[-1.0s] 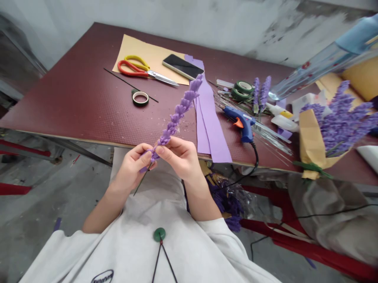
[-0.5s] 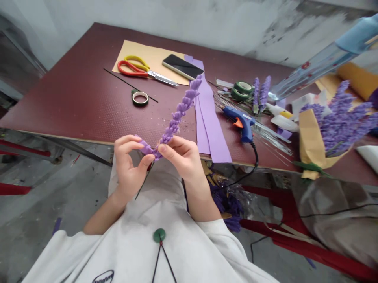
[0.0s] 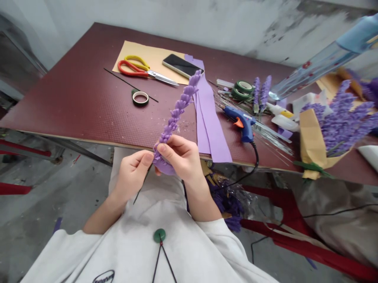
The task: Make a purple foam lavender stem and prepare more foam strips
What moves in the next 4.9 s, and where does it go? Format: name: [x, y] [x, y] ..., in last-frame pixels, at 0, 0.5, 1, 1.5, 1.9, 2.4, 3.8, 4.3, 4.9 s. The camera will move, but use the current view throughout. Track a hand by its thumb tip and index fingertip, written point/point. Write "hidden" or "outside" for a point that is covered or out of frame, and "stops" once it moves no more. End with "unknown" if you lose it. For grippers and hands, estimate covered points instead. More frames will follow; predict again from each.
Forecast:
purple foam lavender stem: [176, 116] [192, 123] [193, 124] [183, 119] [182, 116] [195, 117] [188, 118] [168, 119] [164, 112]
left hand: [153, 154]/[159, 169] [159, 176]/[159, 197] [168, 174]/[165, 179] [162, 166]/[167, 183] [165, 166]/[167, 175] [158, 157]/[165, 157] [169, 168]/[174, 167] [165, 166]/[164, 178] [166, 162]/[167, 176]
right hand: [157, 147]/[160, 153] [168, 166]/[162, 168] [161, 173]/[162, 168] [167, 162]/[162, 162] [174, 165]/[157, 154] [158, 151]/[157, 152] [167, 162]/[168, 160] [168, 153]/[161, 161] [159, 156]/[162, 158]

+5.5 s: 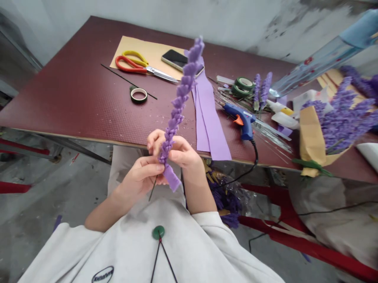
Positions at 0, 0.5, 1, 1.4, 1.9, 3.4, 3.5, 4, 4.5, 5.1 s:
purple foam lavender stem: [177, 115] [188, 112] [173, 113] [177, 106] [166, 117] [165, 106] [165, 108] [162, 111] [164, 105] [164, 101]
left hand: [166, 166]/[165, 175] [167, 165]/[167, 177] [163, 163]/[165, 170] [162, 159]/[165, 160] [162, 168]/[163, 180] [163, 162]/[164, 171] [163, 163]/[165, 170] [162, 167]/[164, 177] [157, 157]/[163, 169] [152, 151]/[157, 165]
right hand: [171, 160]/[156, 157] [166, 161]/[164, 160] [167, 156]/[155, 156] [155, 153]/[162, 155] [163, 159]/[158, 161] [159, 162]/[152, 154] [154, 162]/[158, 157] [160, 158]/[156, 161] [151, 151]/[152, 152] [145, 144]/[152, 148]

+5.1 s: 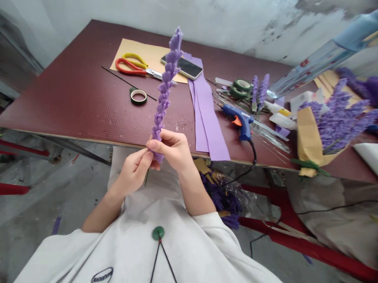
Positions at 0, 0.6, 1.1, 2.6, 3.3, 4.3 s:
purple foam lavender stem: [164, 102] [162, 113] [150, 102] [144, 100] [127, 95] [124, 96]
blue hot glue gun: [239, 119] [239, 119] [239, 119] [218, 113] [189, 125] [187, 127]
left hand: [152, 152]/[157, 165] [159, 156]/[158, 165] [158, 157]/[164, 161] [151, 145]/[156, 151] [141, 141]/[148, 146] [139, 139]/[145, 146]
right hand: [145, 144]/[152, 148] [158, 143]/[153, 152] [212, 131]/[196, 123] [212, 132]/[223, 112] [194, 140]/[195, 122] [193, 142]/[196, 124]

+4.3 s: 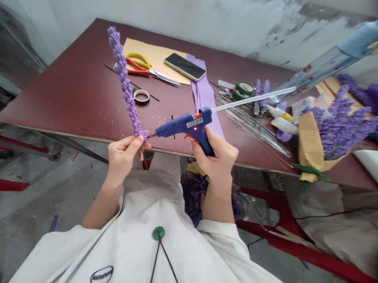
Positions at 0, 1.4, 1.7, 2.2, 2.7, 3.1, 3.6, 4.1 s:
purple foam lavender stem: [128, 94] [128, 94] [134, 94] [137, 96] [169, 106] [168, 111] [163, 123] [166, 123]
blue hot glue gun: [190, 127] [200, 133] [210, 118] [204, 119] [206, 121] stops
left hand: [141, 138]/[147, 145] [141, 140]/[147, 149] [143, 145]/[150, 153] [146, 147]/[153, 156] [162, 157]/[164, 164] [158, 158]/[164, 167] [159, 168]/[162, 180] [161, 165]/[162, 176]
right hand: [195, 143]/[199, 125] [199, 148]/[207, 131] [204, 137]/[217, 118] [197, 123]/[212, 126] [149, 147]/[163, 150] [155, 145]/[155, 148] [162, 148]/[157, 158] [165, 145]/[160, 156]

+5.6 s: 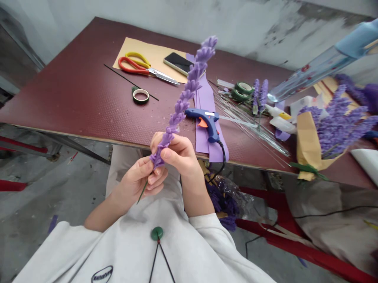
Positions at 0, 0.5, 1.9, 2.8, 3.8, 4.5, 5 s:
purple foam lavender stem: [178, 114] [180, 109] [195, 108] [176, 109] [164, 103] [163, 103] [159, 102]
blue hot glue gun: [205, 120] [205, 120] [205, 120] [205, 120] [226, 118] [231, 121] [227, 122]
left hand: [152, 162]/[156, 176] [154, 162]/[156, 179] [155, 168]/[158, 178] [154, 163]/[162, 177] [154, 153]/[159, 163] [152, 151]/[157, 162] [151, 151]/[155, 161]
right hand: [162, 156]/[154, 155] [159, 164]/[155, 160] [159, 162]/[156, 156] [166, 149]/[155, 151] [227, 132]/[236, 136] [233, 134]/[239, 137] [254, 115]/[256, 115]

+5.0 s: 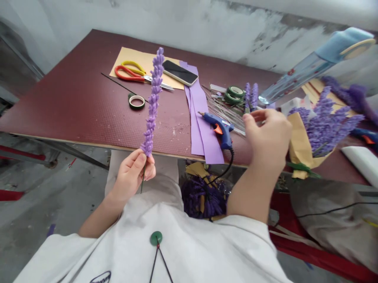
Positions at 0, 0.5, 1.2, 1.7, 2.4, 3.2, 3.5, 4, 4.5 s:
purple foam lavender stem: [153, 108] [145, 101] [148, 101] [152, 104] [146, 100] [154, 99] [162, 99] [165, 106] [168, 106]
short thin silver wire: hidden hidden [219, 92] [170, 155] [161, 155] [153, 157] [154, 158] hidden hidden
left hand: [146, 155]/[151, 164] [142, 155]/[148, 166] [142, 155]/[148, 166] [146, 157]/[151, 169] [145, 162]/[154, 165] [148, 161]/[154, 162] [149, 161]/[155, 164] [149, 160]/[153, 171] [149, 161]/[156, 172]
right hand: [245, 118]/[247, 117] [227, 101]/[226, 102] [222, 92]/[219, 91] [178, 153]/[173, 155] [168, 158]/[169, 161] [152, 158]/[160, 155] [151, 154]/[159, 151] [148, 153]/[152, 150] [151, 153]/[154, 147]

